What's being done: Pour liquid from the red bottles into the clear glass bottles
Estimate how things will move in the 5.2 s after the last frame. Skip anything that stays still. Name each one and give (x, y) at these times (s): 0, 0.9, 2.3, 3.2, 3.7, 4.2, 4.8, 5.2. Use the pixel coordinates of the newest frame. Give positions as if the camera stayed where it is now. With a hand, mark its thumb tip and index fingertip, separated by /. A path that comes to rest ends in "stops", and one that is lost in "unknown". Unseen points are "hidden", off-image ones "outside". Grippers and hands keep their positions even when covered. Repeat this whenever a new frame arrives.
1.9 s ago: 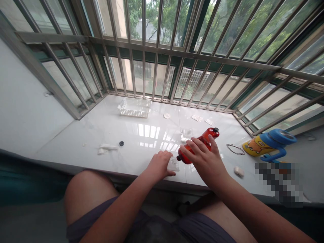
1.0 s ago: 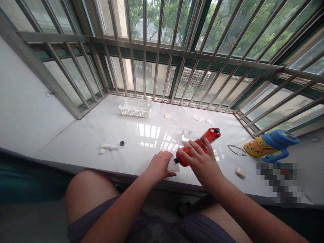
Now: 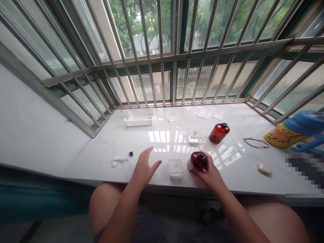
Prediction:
clear bottle stopper: (122, 159) (128, 151) (175, 161) (176, 164) stops
left hand: (158, 162)/(153, 148) (133, 152)/(131, 149) (183, 173)/(176, 155) (183, 173)/(176, 155) (183, 173)/(176, 156) (181, 173)/(176, 156) (180, 173)/(177, 159) (182, 180)/(177, 156)
right hand: (191, 168)/(200, 152) (213, 179)/(223, 164) (177, 176)/(175, 168) (180, 184)/(182, 185) (178, 193)/(182, 196) (173, 188)/(178, 192) (171, 193)/(173, 191) (182, 215)/(183, 212)

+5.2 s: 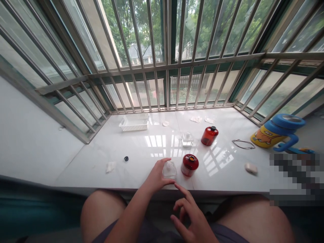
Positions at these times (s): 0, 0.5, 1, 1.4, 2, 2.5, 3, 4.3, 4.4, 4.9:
red bottle: (189, 165) (189, 165) (189, 165) (189, 165) (190, 162) (189, 162) (189, 162) (221, 156) (222, 155) (220, 157)
clear square glass bottle: (169, 170) (170, 171) (170, 171) (170, 171) hidden hidden hidden (177, 164) (185, 159) (198, 155)
small black cap: (126, 159) (126, 159) (158, 160) (187, 175) (192, 158) (191, 158) (191, 158) (228, 149) (229, 148) (213, 130)
clear bottle stopper: (169, 167) (169, 167) (169, 167) hidden hidden hidden hidden (177, 161) (185, 156) (198, 152)
left hand: (175, 183)/(170, 159) (126, 160)/(125, 154) (157, 162)/(151, 153) (192, 182)/(186, 168) (192, 171)/(190, 146) (192, 171)/(191, 149) (194, 172)/(191, 151) (179, 172)/(174, 150) (187, 170)/(180, 146) (193, 144)/(184, 128)
right hand: (174, 217)/(175, 214) (181, 220)/(181, 221) (182, 202)/(180, 191) (192, 184)/(191, 177) (191, 159)/(187, 153) (195, 167)/(201, 153) (197, 167)/(203, 158) (220, 148)/(228, 144) (223, 147)/(232, 141) (215, 128)/(217, 121)

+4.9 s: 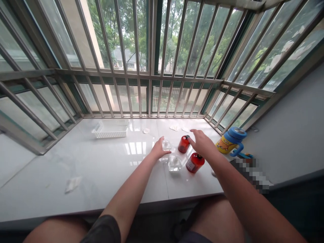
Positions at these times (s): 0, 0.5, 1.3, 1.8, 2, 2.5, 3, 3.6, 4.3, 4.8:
red bottle: (195, 163) (195, 163) (195, 163) (191, 162) (183, 150) (184, 147) stops
red bottle: (184, 144) (171, 143) (144, 168) (144, 168) (144, 168) (143, 168) (158, 173) (165, 174) stops
clear square glass bottle: (175, 163) (175, 163) (169, 152) stops
clear square glass bottle: (166, 146) (132, 155) (109, 172) (111, 173) (113, 173) (116, 175) (122, 174) (124, 174) stops
small black cap: (187, 138) (174, 135) (145, 161) (145, 161) (145, 161) (145, 162) (160, 168) (167, 170) stops
clear bottle stopper: (175, 161) (175, 161) (169, 149) stops
clear bottle stopper: (166, 143) (132, 152) (107, 169) (109, 171) (111, 171) (114, 171) (119, 169) (121, 170) (120, 168) (116, 164)
left hand: (170, 153)/(163, 137) (137, 159)/(130, 146) (115, 175)/(108, 163) (117, 173)/(114, 164) (120, 175)/(119, 167) (119, 171)/(121, 167) (126, 170)/(125, 169) (130, 172)/(124, 166) (127, 168)/(123, 167) (123, 164)/(123, 162)
right hand: (189, 138)/(190, 132) (170, 137)/(172, 136) (175, 158)/(166, 146) (191, 160)/(185, 147) (184, 149)/(180, 137) (143, 171)/(146, 154) (149, 176)/(157, 164) (157, 177)/(166, 165) stops

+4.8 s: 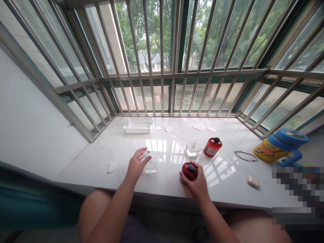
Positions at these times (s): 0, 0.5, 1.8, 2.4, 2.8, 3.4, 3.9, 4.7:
small black cap: (192, 168) (192, 168) (189, 169) (188, 169) (188, 168) (188, 169) (188, 168) (185, 166)
clear bottle stopper: (146, 155) hidden (117, 163) stops
left hand: (150, 155)/(150, 154) (125, 162)/(128, 158) (180, 177)/(183, 163) (192, 178)/(188, 162) (190, 178)/(189, 165) (189, 174)/(190, 167) (192, 173)/(186, 167) (188, 171)/(187, 163)

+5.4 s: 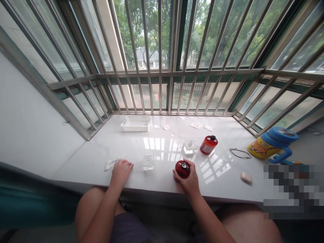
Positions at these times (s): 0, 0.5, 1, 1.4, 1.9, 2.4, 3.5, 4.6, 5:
clear square glass bottle: (148, 162) (148, 162) (149, 161) (149, 161) (148, 162) (149, 162) (150, 165) (186, 179) (196, 179)
small black cap: (148, 165) (131, 166) stops
left hand: (131, 164)/(131, 165) (151, 165)/(146, 152) (152, 166)/(150, 154) (152, 166)/(150, 154) (151, 167)/(149, 154) (151, 167)/(149, 154) (155, 174)/(148, 155) (190, 192)/(182, 167) (180, 179)/(172, 155)
right hand: (175, 170)/(184, 161) (173, 170)/(185, 160) (174, 171)/(181, 160) (173, 171)/(184, 160) (173, 171)/(183, 160) (172, 173)/(181, 161) (170, 177)/(180, 158) (178, 187)/(193, 171) (189, 185)/(201, 171)

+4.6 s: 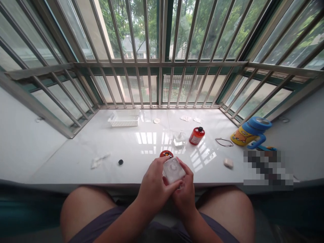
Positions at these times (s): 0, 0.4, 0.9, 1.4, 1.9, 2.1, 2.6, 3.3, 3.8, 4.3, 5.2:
red bottle: (166, 156) (166, 156) (166, 159) (164, 161) (162, 159) (162, 159) (158, 158) (164, 163) (158, 166) stops
clear square glass bottle: (174, 170) (183, 169) (188, 166) (185, 168) (185, 170) (184, 170) (184, 171) (182, 170) (179, 170) (177, 173) (178, 169)
left hand: (177, 181)/(170, 159) (167, 171)/(161, 148) (171, 171)/(169, 152) (165, 174)/(157, 146) (154, 168)/(146, 148) (168, 169)/(157, 147) (158, 159)/(156, 141) (170, 174)/(165, 156) (162, 176)/(161, 157) (163, 185)/(162, 160) (162, 180)/(162, 159)
right hand: (166, 178)/(180, 162) (176, 175)/(188, 161) (184, 172)/(194, 161) (182, 173)/(191, 163) (181, 175)/(190, 164) (181, 175)/(189, 164) (181, 176)/(190, 165) (179, 176)/(187, 164) (177, 177)/(184, 163) (175, 183)/(178, 166) (177, 178)/(175, 159)

